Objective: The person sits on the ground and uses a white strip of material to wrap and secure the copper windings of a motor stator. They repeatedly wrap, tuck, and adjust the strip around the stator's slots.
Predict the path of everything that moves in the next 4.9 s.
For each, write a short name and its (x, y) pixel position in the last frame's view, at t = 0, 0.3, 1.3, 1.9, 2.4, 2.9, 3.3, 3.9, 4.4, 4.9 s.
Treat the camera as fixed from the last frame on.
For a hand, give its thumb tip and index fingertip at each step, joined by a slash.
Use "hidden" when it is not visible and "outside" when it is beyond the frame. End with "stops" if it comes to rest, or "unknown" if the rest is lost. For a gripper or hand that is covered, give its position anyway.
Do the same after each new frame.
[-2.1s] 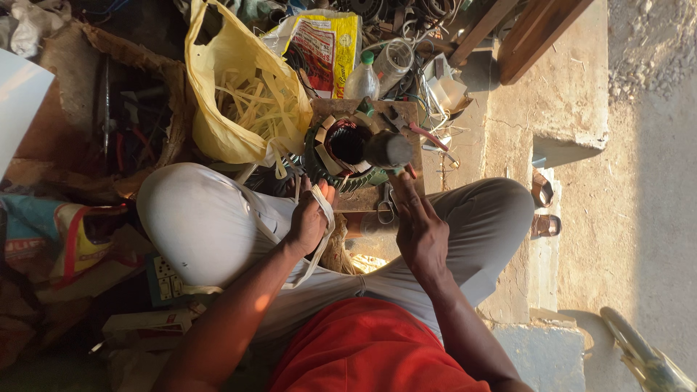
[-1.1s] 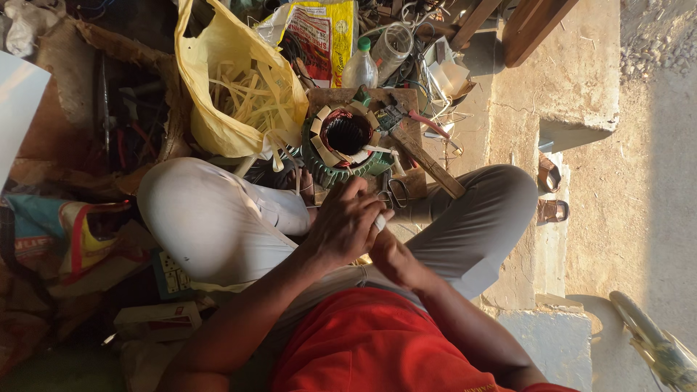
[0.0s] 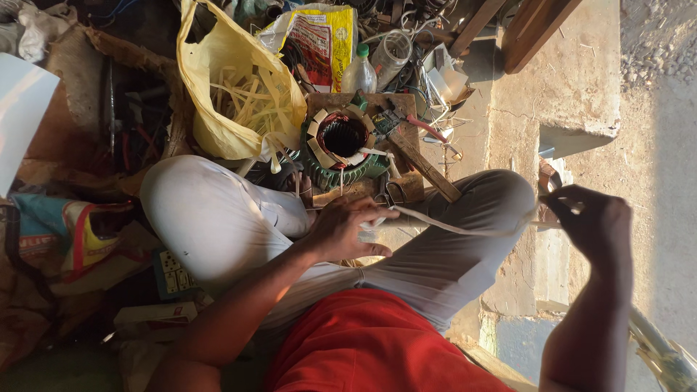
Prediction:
white cloth binding strip: (446, 226) (476, 248) (419, 231) (339, 192) (339, 187) (337, 213) (350, 215) (346, 203) (345, 209) (350, 218)
left hand: (390, 255)/(390, 216) (403, 256)/(409, 220) (361, 201)/(372, 198) (371, 218)/(375, 208) (364, 204)/(368, 192) (323, 191)/(326, 187) (351, 181)/(361, 193) (343, 178)/(343, 194) (342, 190)/(340, 208) (350, 205)/(350, 214)
right hand: (530, 196)/(534, 192) (398, 234)/(401, 227) (393, 216)/(391, 206) (389, 218)/(382, 208) (415, 206)/(397, 193) (388, 156)/(386, 147) (361, 142)/(354, 137) (360, 138)/(352, 127) (356, 135)/(348, 125) (362, 134)/(351, 121)

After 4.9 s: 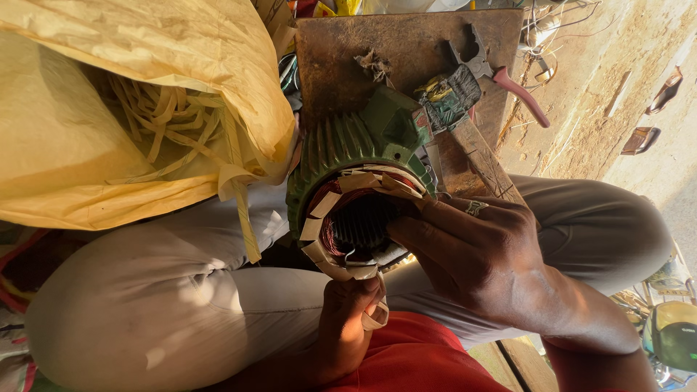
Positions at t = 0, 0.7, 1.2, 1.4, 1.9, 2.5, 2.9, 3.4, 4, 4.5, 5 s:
white cloth binding strip: (376, 314) (377, 318) (380, 320) (380, 320) (380, 320) (377, 313) (375, 314) (375, 297) (400, 254) (343, 356) (359, 299)
left hand: (375, 280)/(375, 297) (374, 280)/(371, 299) (378, 281)/(371, 305) (378, 282)/(372, 305) (378, 282)/(374, 306) (371, 269)/(373, 294) (366, 276)/(377, 291) (369, 269)/(381, 270) (414, 276)/(423, 259) (328, 350)/(316, 342) (356, 278)/(341, 283)
right hand: (416, 239)/(396, 223) (415, 249)/(398, 225) (412, 252)/(397, 233) (407, 246)/(394, 231) (402, 247)/(387, 232) (380, 241)/(363, 218) (379, 197)/(376, 201) (393, 215)/(389, 226) (391, 213)/(350, 210) (350, 212)/(335, 215) (360, 256)/(355, 236)

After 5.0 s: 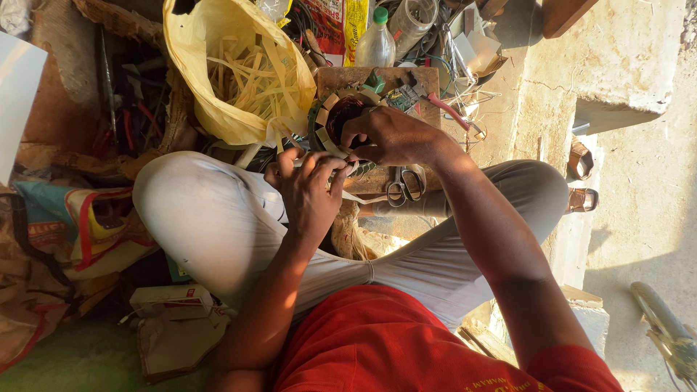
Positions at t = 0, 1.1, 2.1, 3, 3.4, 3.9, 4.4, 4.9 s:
white cloth binding strip: (351, 196) (351, 198) (428, 171) (249, 238) (274, 215) (269, 210) (268, 210) (275, 205)
left hand: (349, 170)/(339, 165) (320, 194)/(308, 196) (309, 223)/(279, 184) (149, 270)/(96, 256) (362, 153)/(348, 136) (358, 148)/(348, 122) (360, 158)/(349, 121) (358, 174)/(352, 126)
right hand: (352, 159)/(349, 148) (328, 236)/(349, 188) (474, 199)/(476, 171) (357, 155)/(356, 97) (365, 136)/(380, 85) (361, 165)/(371, 138) (369, 165)/(386, 151) (369, 167)/(385, 150)

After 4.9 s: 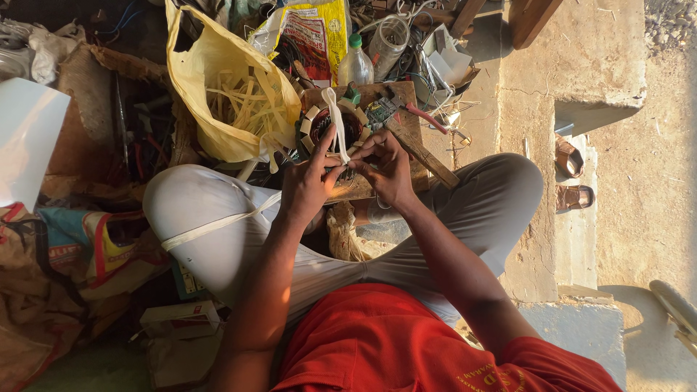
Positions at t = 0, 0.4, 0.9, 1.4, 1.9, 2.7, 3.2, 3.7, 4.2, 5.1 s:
white cloth binding strip: (270, 203) (273, 199) (266, 205) (262, 207) (259, 212) (333, 132) (340, 131) (338, 131) (331, 134) (265, 205)
left hand: (344, 172)/(330, 127) (346, 176)/(333, 136) (326, 167)/(313, 157) (328, 162)/(317, 145) (335, 166)/(335, 161) (327, 158)/(325, 151) (327, 161)/(322, 158) (328, 160)/(326, 157) (320, 161)/(322, 155) (334, 173)/(324, 153)
right hand: (352, 164)/(365, 147) (357, 166)/(369, 150) (339, 164)/(350, 149) (339, 155)/(353, 138) (364, 165)/(372, 149) (351, 166)/(355, 148) (347, 164)/(357, 150) (350, 178)/(354, 162) (337, 177)/(339, 172) (350, 157)/(358, 134)

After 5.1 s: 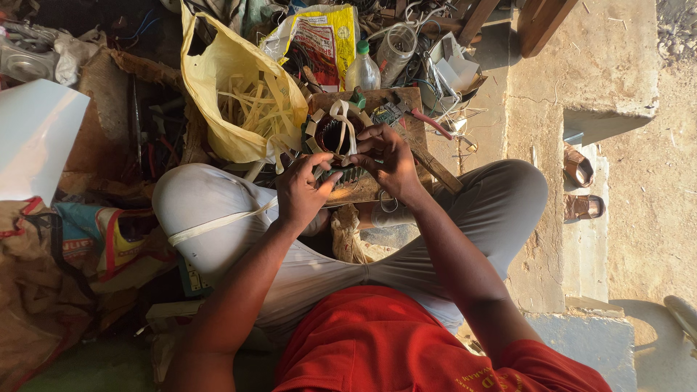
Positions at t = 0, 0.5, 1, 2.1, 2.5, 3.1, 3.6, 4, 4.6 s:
white cloth binding strip: (269, 205) (271, 202) (275, 201) (262, 210) (270, 206) (233, 220) (296, 189) (315, 265) (318, 238)
left hand: (338, 176)/(328, 156) (332, 174)/(323, 161) (335, 167)/(329, 162) (345, 175)/(338, 138) (339, 169)/(315, 144) (329, 163)/(326, 169) (336, 161)/(339, 162) (342, 166)/(339, 162) (340, 167)/(338, 167)
right hand: (354, 160)/(362, 138) (341, 176)/(342, 153) (347, 155)/(355, 139) (343, 144)/(351, 126) (339, 147)/(350, 131) (342, 143)/(337, 132) (311, 183)/(295, 185) (321, 345)/(320, 336) (341, 203)/(343, 214)

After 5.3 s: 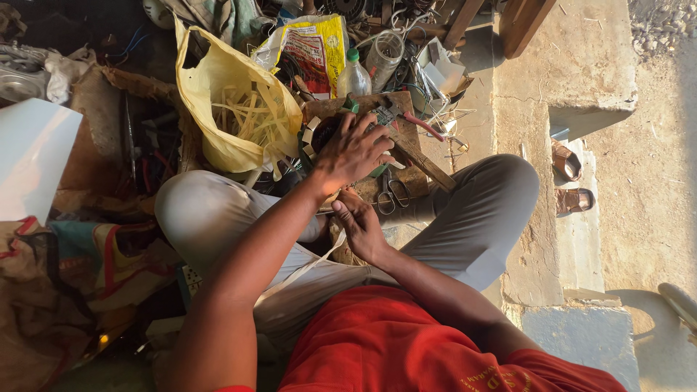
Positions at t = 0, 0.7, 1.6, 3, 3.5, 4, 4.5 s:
white cloth binding strip: (327, 255) (329, 258) (330, 252) (335, 253) (330, 251) (344, 241) (359, 195)
left hand: (390, 161)/(385, 142) (339, 197)/(329, 164) (335, 192)/(325, 158) (337, 192)/(324, 165) (342, 174)/(337, 164) (369, 184)/(348, 167) (360, 200)/(350, 211)
right hand: (333, 204)/(341, 218) (332, 221)/(344, 227) (335, 215)/(347, 225) (336, 217)/(345, 225) (337, 204)/(345, 217) (357, 214)/(361, 221) (387, 146)/(397, 141)

